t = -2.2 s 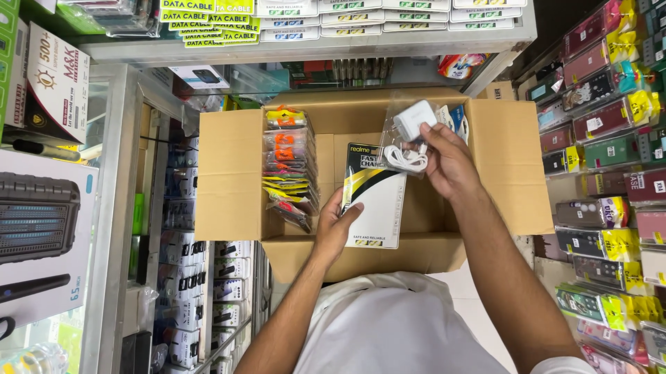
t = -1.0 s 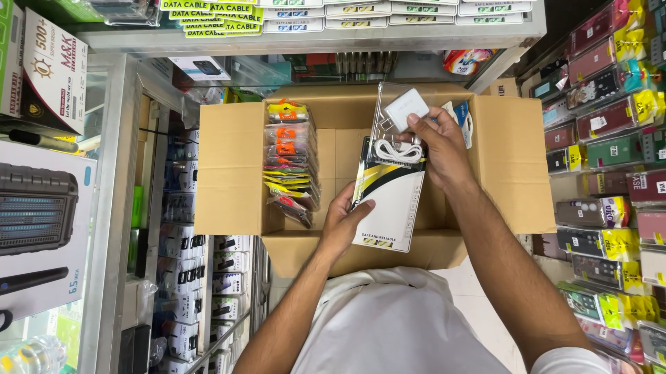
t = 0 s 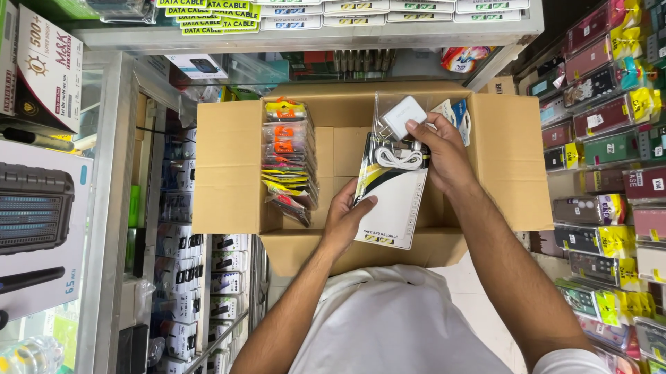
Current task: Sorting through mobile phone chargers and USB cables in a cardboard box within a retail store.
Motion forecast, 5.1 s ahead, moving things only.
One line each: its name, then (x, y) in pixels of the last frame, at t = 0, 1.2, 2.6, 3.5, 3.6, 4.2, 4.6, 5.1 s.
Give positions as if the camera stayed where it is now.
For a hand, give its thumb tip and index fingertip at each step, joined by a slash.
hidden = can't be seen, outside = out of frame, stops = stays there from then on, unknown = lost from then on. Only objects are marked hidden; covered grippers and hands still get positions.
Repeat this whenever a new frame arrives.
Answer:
clear blister with white realme charger and cable: (401, 133) (400, 142) (404, 144) (397, 157) (397, 158) (393, 166) (392, 166) (391, 177)
left hand: (375, 199)/(376, 178) (373, 200)/(374, 179) (367, 192)/(376, 178) (361, 186)/(372, 175) (360, 186)/(372, 175) (358, 184)/(369, 172) (357, 181)/(370, 169) (359, 175)/(373, 164)
right hand: (412, 123)/(414, 118) (413, 136)/(420, 105) (421, 121)/(412, 121) (412, 135)/(408, 127) (413, 136)/(409, 128) (404, 146)/(412, 108) (401, 147)/(396, 124) (401, 161)/(399, 137)

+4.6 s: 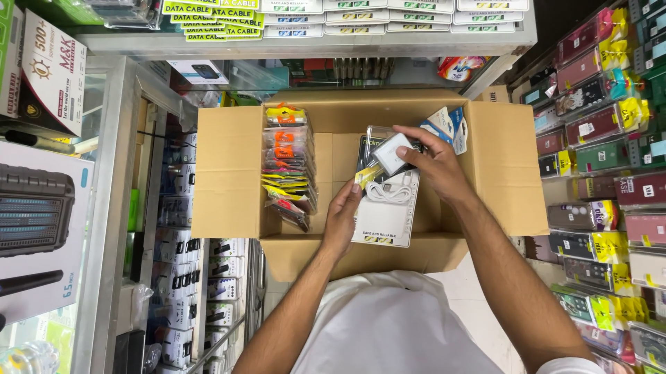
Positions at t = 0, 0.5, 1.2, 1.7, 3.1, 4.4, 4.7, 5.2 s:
realme fast charging backing card: (387, 191) (391, 181) (399, 169) (420, 150) (441, 91) (447, 100) stops
clear blister with white realme charger and cable: (391, 170) (392, 177) (399, 178) (416, 157) (433, 92) (439, 103) stops
left hand: (356, 186)/(369, 174) (358, 179)/(372, 168) (363, 176)/(378, 167) (378, 163)/(393, 162) (397, 136)/(398, 133) (385, 148)/(382, 141) (386, 141)/(392, 139) (422, 74)/(425, 78)
right hand: (400, 152)/(395, 130) (400, 166)/(398, 142) (431, 166)/(433, 143) (456, 155)/(453, 149) (439, 135)/(446, 135) (441, 127)/(458, 125) (471, 107)/(475, 112) (563, 17)/(552, 25)

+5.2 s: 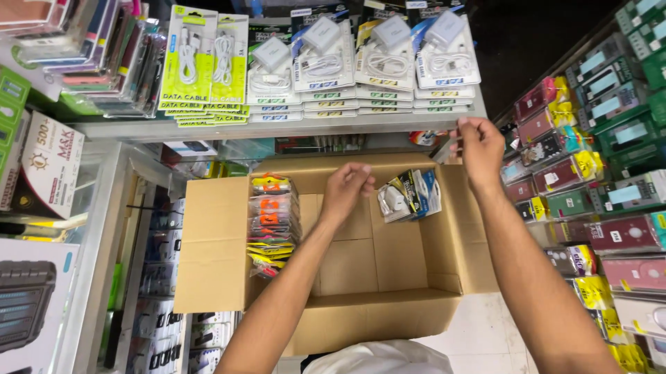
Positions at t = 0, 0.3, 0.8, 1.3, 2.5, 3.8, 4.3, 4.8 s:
vivo fast charging backing card: (443, 45) (443, 45) (443, 45) (414, 41) (426, 59) (300, 275) (305, 281) (296, 296)
clear blister tray with white cable: (446, 55) (446, 55) (446, 55) (417, 49) (428, 70) (306, 285) (310, 290) (298, 308)
white vivo charger plug: (445, 29) (445, 29) (445, 29) (414, 26) (428, 43) (298, 270) (304, 275) (294, 294)
left hand: (365, 169)/(370, 171) (377, 135)/(381, 134) (379, 118)/(381, 116) (382, 111)/(384, 109) (382, 125)/(386, 119) (308, 273)/(316, 259) (312, 276)/(321, 260) (317, 278)/(327, 263)
right hand: (463, 120)/(458, 125) (454, 102)/(451, 104) (434, 93)/(432, 91) (427, 93)/(425, 91) (445, 119)/(439, 113) (376, 284)/(369, 278) (374, 293)/(371, 285) (341, 284)/(349, 252)

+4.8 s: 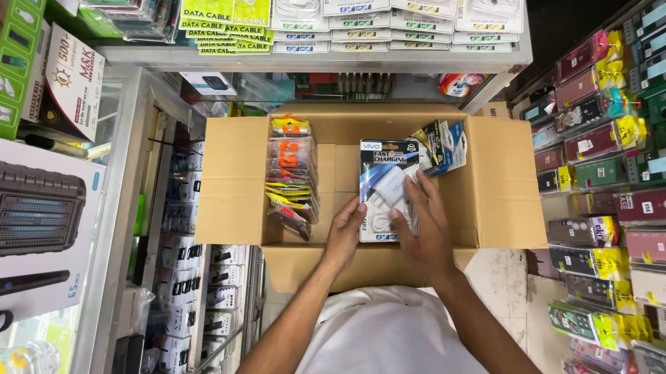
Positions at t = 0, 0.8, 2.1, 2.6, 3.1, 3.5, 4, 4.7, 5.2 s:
vivo fast charging backing card: (390, 190) (403, 189) (423, 228) (422, 240) (403, 237) (360, 197) (375, 199) (366, 188) (366, 188)
clear blister tray with white cable: (388, 204) (402, 201) (428, 172) (431, 170) (444, 172) (443, 187) (440, 191) (417, 191) (417, 193)
white vivo charger plug: (392, 185) hidden (427, 165) (431, 159) (449, 155) (448, 173) (442, 177) (416, 180) (416, 180)
left hand: (364, 205)/(374, 193) (428, 236)/(411, 192) (422, 288)/(430, 239) (419, 300)/(426, 250) (382, 275)/(390, 243) (347, 202)/(345, 194) (351, 204)/(340, 193) (413, 220)/(415, 205) (410, 217)/(414, 204)
right hand: (394, 211)/(409, 180) (427, 193)/(406, 187) (446, 168)/(417, 154) (456, 160)/(426, 144) (471, 159)/(447, 141) (470, 176)/(450, 157) (464, 182)/(440, 163) (438, 184)/(416, 174) (446, 179)/(418, 174)

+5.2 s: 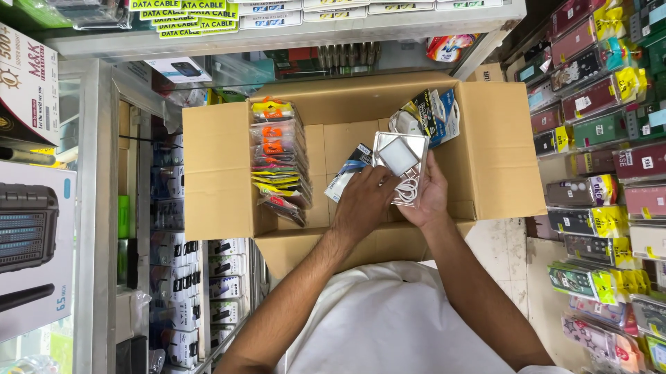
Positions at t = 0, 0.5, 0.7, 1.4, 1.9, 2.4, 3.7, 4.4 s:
clear blister tray with white cable: (401, 169) (390, 175) (390, 175) (382, 178) (365, 176) (363, 176) (353, 191) (353, 191)
white vivo charger plug: (399, 156) (388, 163) (386, 162) (374, 162) (344, 165) (342, 170) (374, 178) (376, 181)
left hand: (395, 195)/(398, 181) (397, 179)/(382, 152) (397, 179)/(377, 149) (384, 175)/(364, 146) (352, 171)/(334, 158) (334, 171)/(337, 164) (366, 192)/(356, 158) (361, 187)/(366, 168)
right hand: (430, 153)/(401, 150) (413, 158)/(387, 155) (410, 161)/(388, 157) (398, 162)/(386, 160) (377, 165)/(371, 169) (374, 169)/(374, 169) (378, 190)/(377, 167) (382, 191)/(380, 165)

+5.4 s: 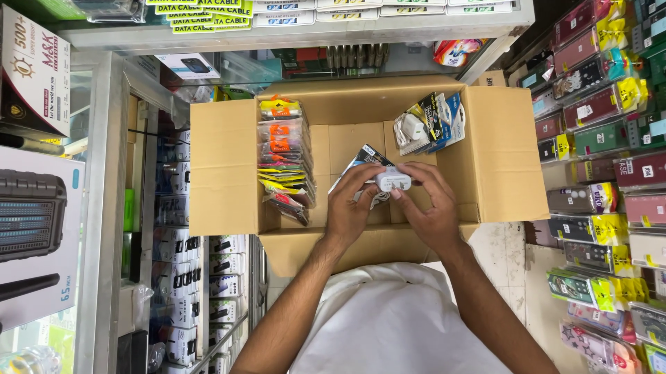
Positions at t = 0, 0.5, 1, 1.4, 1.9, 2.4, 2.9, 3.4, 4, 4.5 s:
left hand: (377, 185)/(383, 167) (377, 187)/(380, 168) (385, 192)/(385, 170) (384, 190)/(381, 170) (375, 185)/(377, 165) (371, 177)/(371, 159) (371, 166)/(377, 151) (392, 187)/(384, 166) (396, 192)/(391, 179) (385, 189)/(379, 173)
right hand: (394, 192)/(401, 167) (404, 182)/(412, 176) (415, 182)/(418, 173) (413, 184)/(416, 170) (415, 189)/(413, 181) (406, 191)/(410, 185) (422, 170)/(418, 154) (418, 163)/(401, 164) (412, 171)/(396, 172) (416, 173)/(405, 168)

